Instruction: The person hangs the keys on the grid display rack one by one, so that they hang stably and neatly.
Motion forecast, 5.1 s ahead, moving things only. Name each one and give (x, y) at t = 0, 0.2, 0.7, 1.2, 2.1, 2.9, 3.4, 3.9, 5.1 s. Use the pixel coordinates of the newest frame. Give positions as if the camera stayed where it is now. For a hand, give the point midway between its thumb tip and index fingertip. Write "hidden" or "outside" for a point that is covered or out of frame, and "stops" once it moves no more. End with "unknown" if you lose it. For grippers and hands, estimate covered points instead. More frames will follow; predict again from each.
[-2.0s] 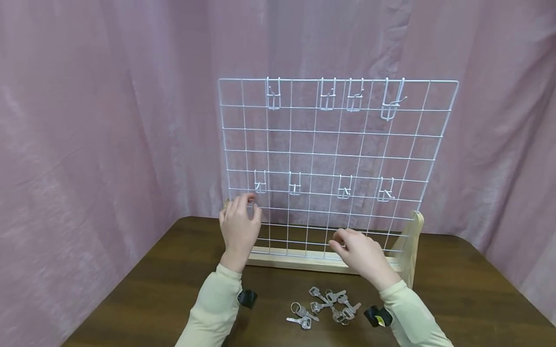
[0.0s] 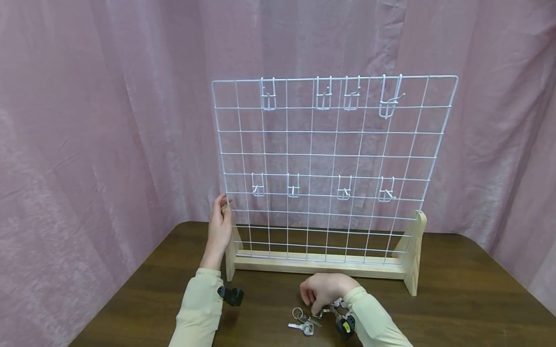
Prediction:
silver key with ring: (321, 313) (321, 313) (322, 314) (318, 312) (315, 313) (313, 309) (314, 303) (313, 275) (320, 250)
right hand: (310, 306) (309, 306) (311, 312) (311, 313) (311, 313) (312, 310) (312, 301) (305, 276) (313, 234)

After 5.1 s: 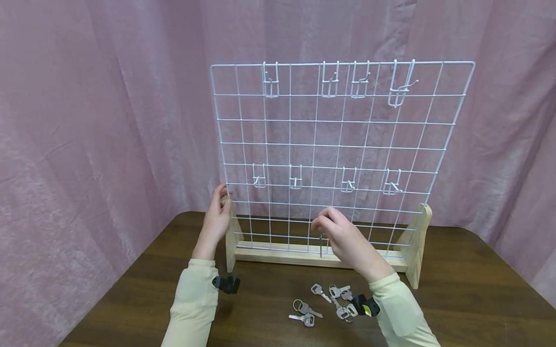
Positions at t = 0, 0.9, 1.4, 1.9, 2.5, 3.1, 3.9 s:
silver key with ring: (321, 245) (322, 242) (317, 246) (323, 230) (303, 203) (291, 172) (277, 116)
right hand: (315, 228) (310, 231) (310, 230) (317, 215) (298, 187) (286, 155) (277, 93)

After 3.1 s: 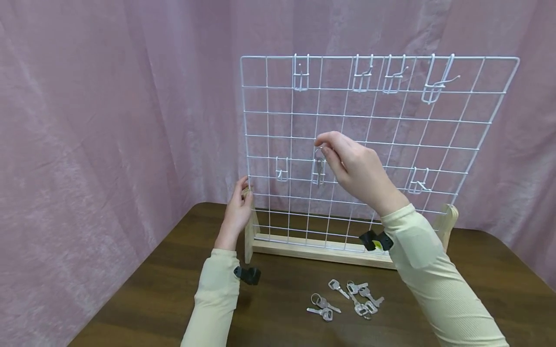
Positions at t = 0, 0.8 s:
silver key with ring: (320, 168) (309, 111)
right hand: (316, 150) (311, 87)

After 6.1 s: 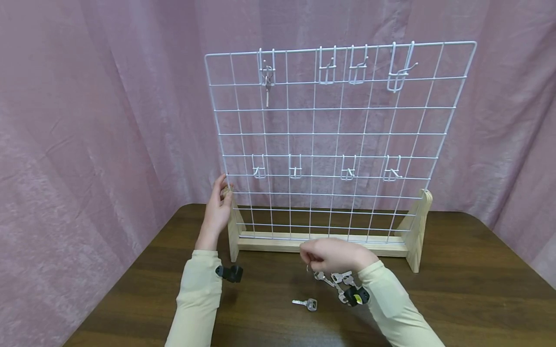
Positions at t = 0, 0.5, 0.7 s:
silver key with ring: (314, 269) (313, 244) (320, 218)
right hand: (310, 262) (310, 230) (316, 205)

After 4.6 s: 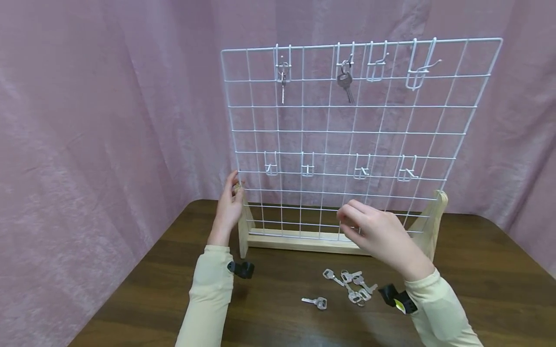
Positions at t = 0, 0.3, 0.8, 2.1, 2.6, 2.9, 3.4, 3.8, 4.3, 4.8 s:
silver key with ring: (332, 277) (332, 277) (332, 277) (336, 281) (338, 281) (341, 276) (340, 264) (344, 265) (340, 252) (340, 243)
right hand: (338, 223) (330, 240) (330, 267) (338, 282) (338, 273) (337, 266) (335, 258) (335, 256) (329, 244) (331, 234)

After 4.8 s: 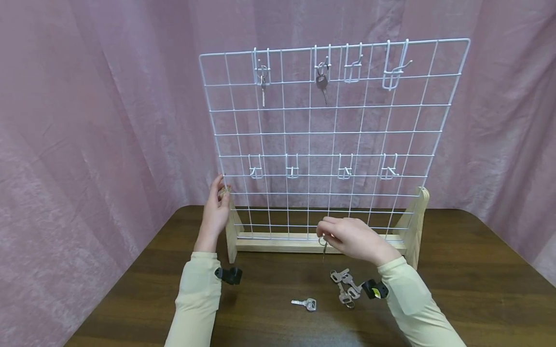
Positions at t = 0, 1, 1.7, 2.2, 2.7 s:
silver key with ring: (326, 244) (339, 202) (355, 107) (361, 77) (355, 84)
right hand: (319, 235) (336, 194) (360, 81) (365, 52) (362, 60)

